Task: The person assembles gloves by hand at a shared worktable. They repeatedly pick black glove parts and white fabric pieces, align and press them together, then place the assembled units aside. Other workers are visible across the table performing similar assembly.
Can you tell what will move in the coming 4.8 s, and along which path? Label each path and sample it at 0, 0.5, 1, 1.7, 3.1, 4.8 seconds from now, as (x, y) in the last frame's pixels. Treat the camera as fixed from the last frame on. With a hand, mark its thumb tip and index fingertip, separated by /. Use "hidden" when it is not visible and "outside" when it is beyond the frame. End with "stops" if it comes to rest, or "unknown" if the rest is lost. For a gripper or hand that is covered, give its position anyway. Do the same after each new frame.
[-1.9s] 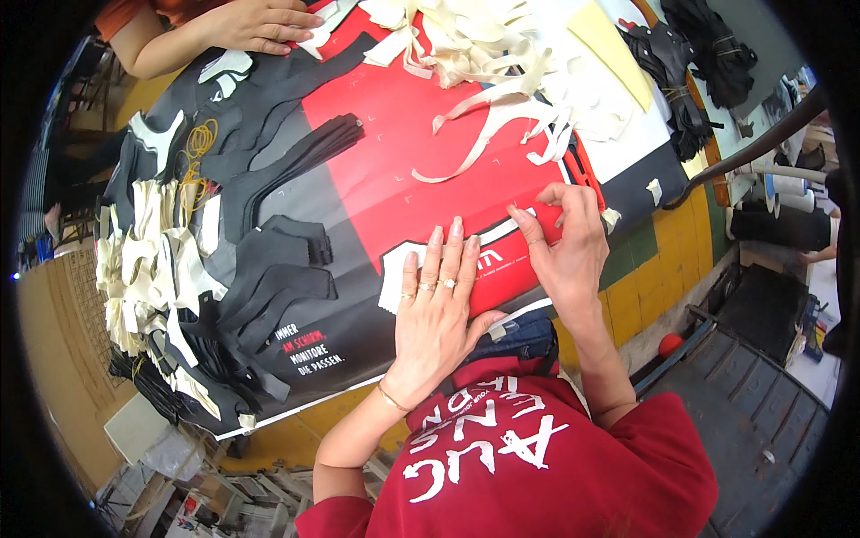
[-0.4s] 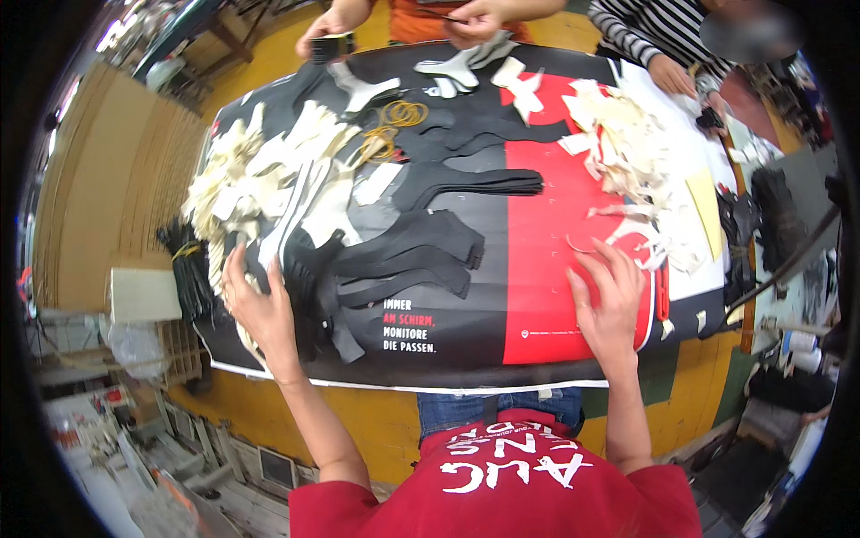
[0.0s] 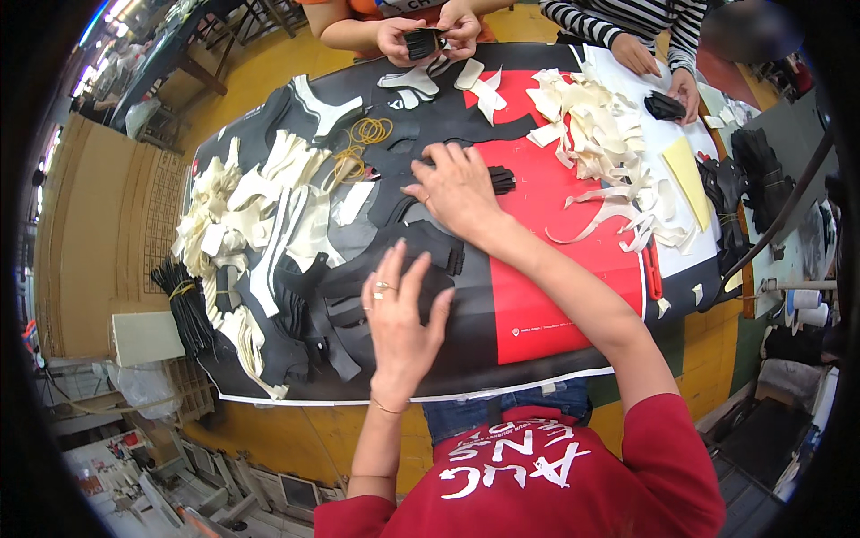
black curved glove part: (403, 186) (478, 163) (475, 167) (455, 256) (514, 283) (498, 323)
white curved fabric piece: (607, 211) (607, 211) (607, 211) (607, 211) (618, 284) (524, 286)
left hand: (441, 292)/(420, 258) (438, 309)/(426, 283) (452, 302)/(452, 285) (425, 320)/(422, 299) (528, 344)/(510, 300) (492, 346)/(483, 319)
right hand: (412, 192)/(420, 168) (408, 192)/(415, 192) (400, 176)/(407, 170) (480, 259)/(492, 249) (634, 289)/(610, 245) (521, 287)/(527, 294)

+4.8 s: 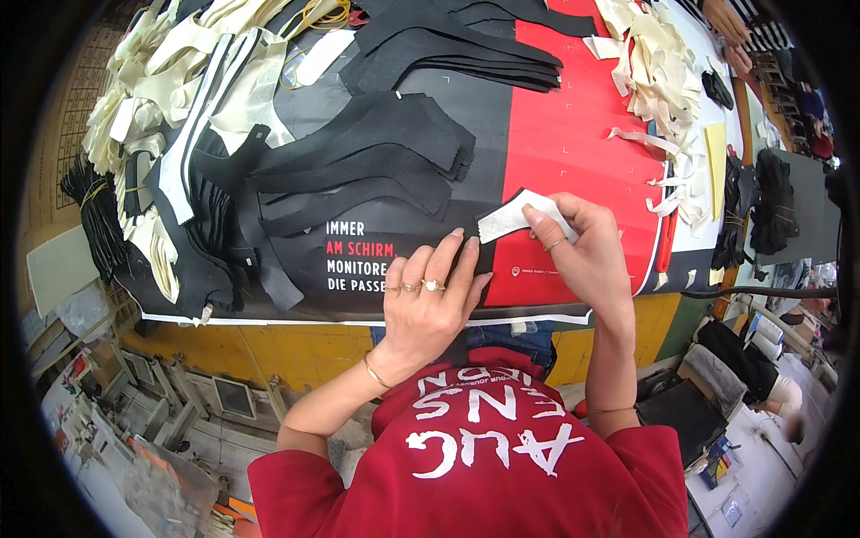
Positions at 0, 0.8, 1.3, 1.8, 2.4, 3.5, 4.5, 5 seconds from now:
black curved glove part: (486, 250) (487, 247) (477, 247) (550, 215) (526, 237) (538, 253) (575, 254) (530, 241)
white curved fabric piece: (527, 211) (527, 211) (521, 213) (543, 213) (529, 225) (509, 232) (536, 237) (511, 229)
left hand: (472, 276)/(472, 243) (471, 272)/(478, 232) (464, 271)/(470, 231) (514, 286)/(523, 212) (512, 297)/(511, 217) (532, 317)/(545, 241) unknown
right hand: (530, 214)/(532, 223) (535, 211)/(544, 215) (534, 212)/(542, 216) (539, 217)/(556, 197) (570, 243)/(578, 249) (601, 249)/(619, 226) (596, 251)/(631, 242) (586, 281)/(611, 243)

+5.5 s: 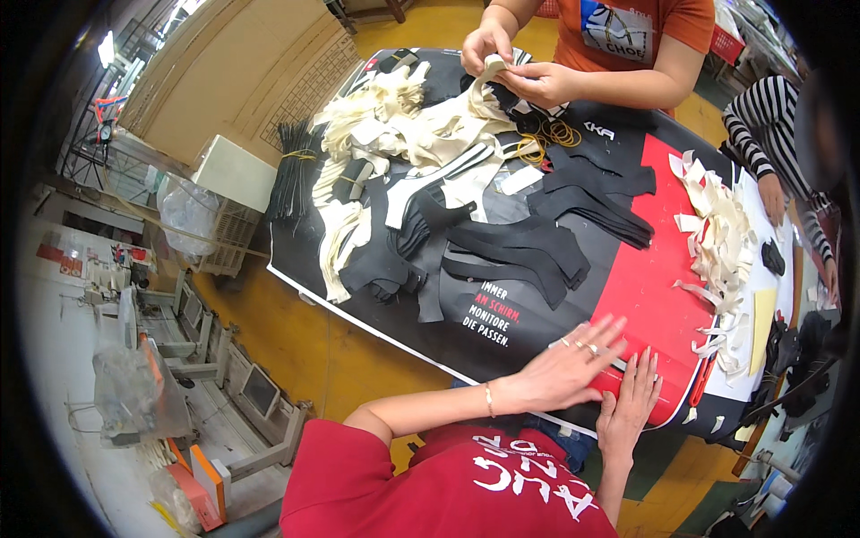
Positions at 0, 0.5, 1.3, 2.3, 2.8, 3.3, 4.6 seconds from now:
black curved glove part: (615, 364) (437, 190) (437, 190) hidden hidden hidden hidden
white curved fabric piece: (615, 362) (431, 179) stops
black curved glove part: hidden (584, 197) (584, 197) (631, 318) (595, 329) (611, 338) (615, 313)
left hand: (593, 390)/(616, 340) (538, 336)/(539, 329) (539, 229)/(531, 195) (595, 328)/(593, 299) (566, 346)/(577, 315) (593, 373)/(599, 311) (623, 385)/(645, 355)
right hand: (602, 388)/(635, 356) (640, 383)/(673, 361) (624, 334)/(636, 320) (703, 348)/(713, 341) (743, 371)/(755, 369) (732, 379)/(744, 380) (728, 309)/(732, 311)

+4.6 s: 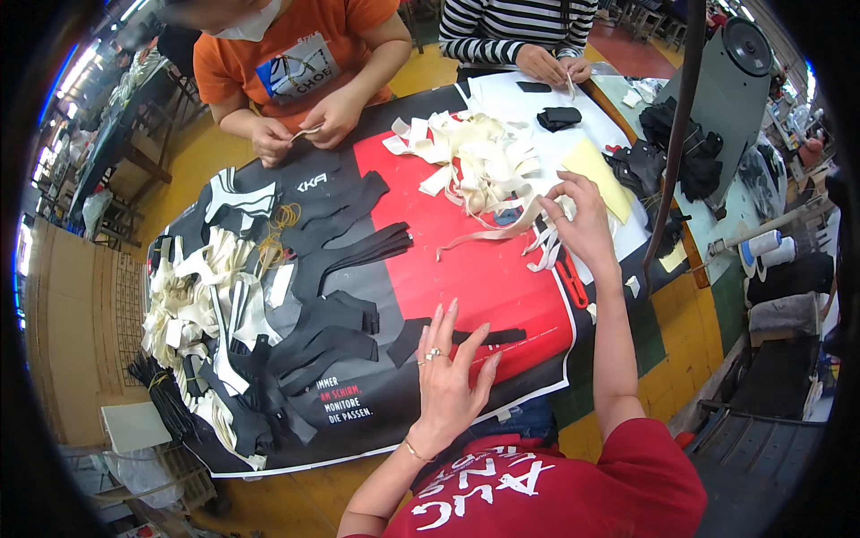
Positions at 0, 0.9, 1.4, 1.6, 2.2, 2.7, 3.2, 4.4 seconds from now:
white curved fabric piece: (517, 226) (455, 277) (472, 305) (479, 293) (477, 308) (491, 298) (479, 291) (486, 297)
left hand: (495, 358)/(485, 323) (484, 312)/(468, 286) (453, 323)/(464, 311) (440, 333)/(458, 299) (455, 336)/(465, 300) (473, 327)/(463, 290) (471, 330)/(477, 312) (480, 326)/(481, 309)
right hand: (543, 203)/(551, 200) (474, 303)/(473, 281) (485, 291)/(508, 215) (528, 292)/(547, 209) (486, 355)/(488, 305) (488, 336)/(489, 322) (494, 329)/(489, 315) (503, 322)/(500, 311)

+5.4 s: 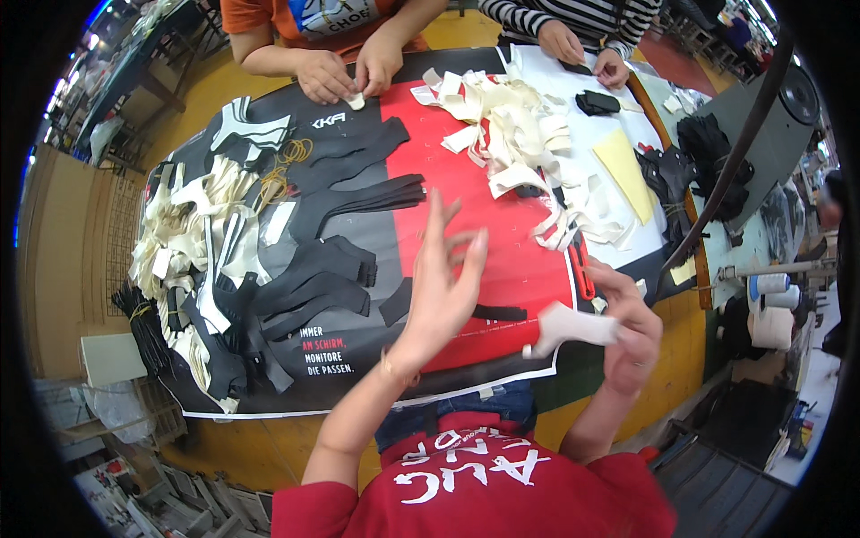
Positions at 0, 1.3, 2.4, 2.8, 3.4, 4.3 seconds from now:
black curved glove part: (406, 295) (434, 296) (421, 297) (421, 295) (430, 290) (450, 304)
white curved fabric piece: (564, 324) (484, 318) (434, 309) (436, 304) (436, 302) (451, 303)
left hand: (480, 234)/(450, 194) (450, 358)/(433, 323) (427, 366)/(411, 333) (425, 367)/(417, 332) (424, 370)/(413, 334) (472, 361)/(439, 299)
right hand: (616, 336)/(599, 331) (479, 312)/(482, 305) (427, 305)/(436, 299) (428, 306)/(435, 292) (441, 293)/(448, 265) (485, 308)/(503, 312)

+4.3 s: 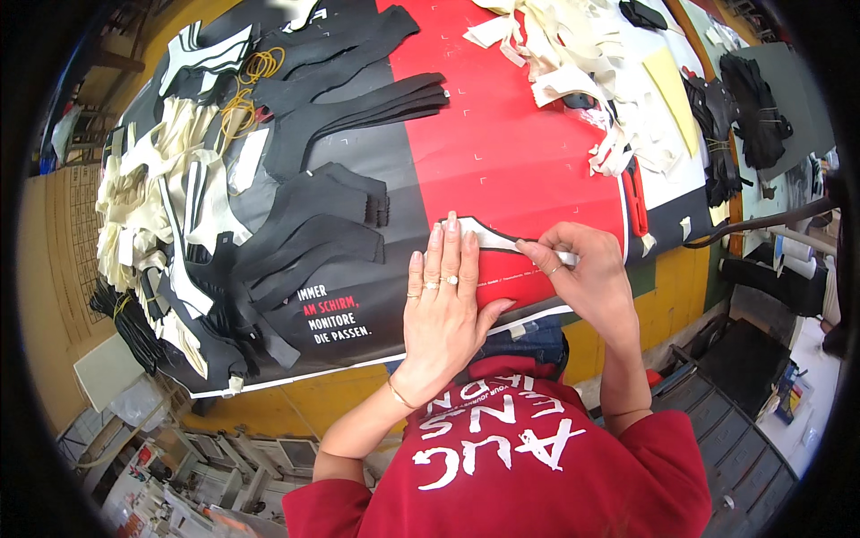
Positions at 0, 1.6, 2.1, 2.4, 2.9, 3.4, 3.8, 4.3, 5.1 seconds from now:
black curved glove part: (486, 242) (478, 244) (478, 245) (483, 247) (486, 246) (477, 243) (491, 261) (179, 264) (179, 264)
white curved fabric piece: (481, 237) (468, 234) (464, 239) (469, 240) (471, 239) (466, 238) (485, 257) (174, 272) (174, 272)
left hand: (506, 304)/(467, 232) (504, 300)/(497, 240) (546, 318)/(543, 248) unknown
right hand: (526, 244)/(545, 248) (555, 239)/(571, 251) (566, 245)/(574, 250) (575, 245)/(579, 254) (591, 240)/(606, 233) (577, 268)/(586, 238) (521, 257)/(525, 234) (498, 279)/(504, 247) (343, 124)/(341, 97)

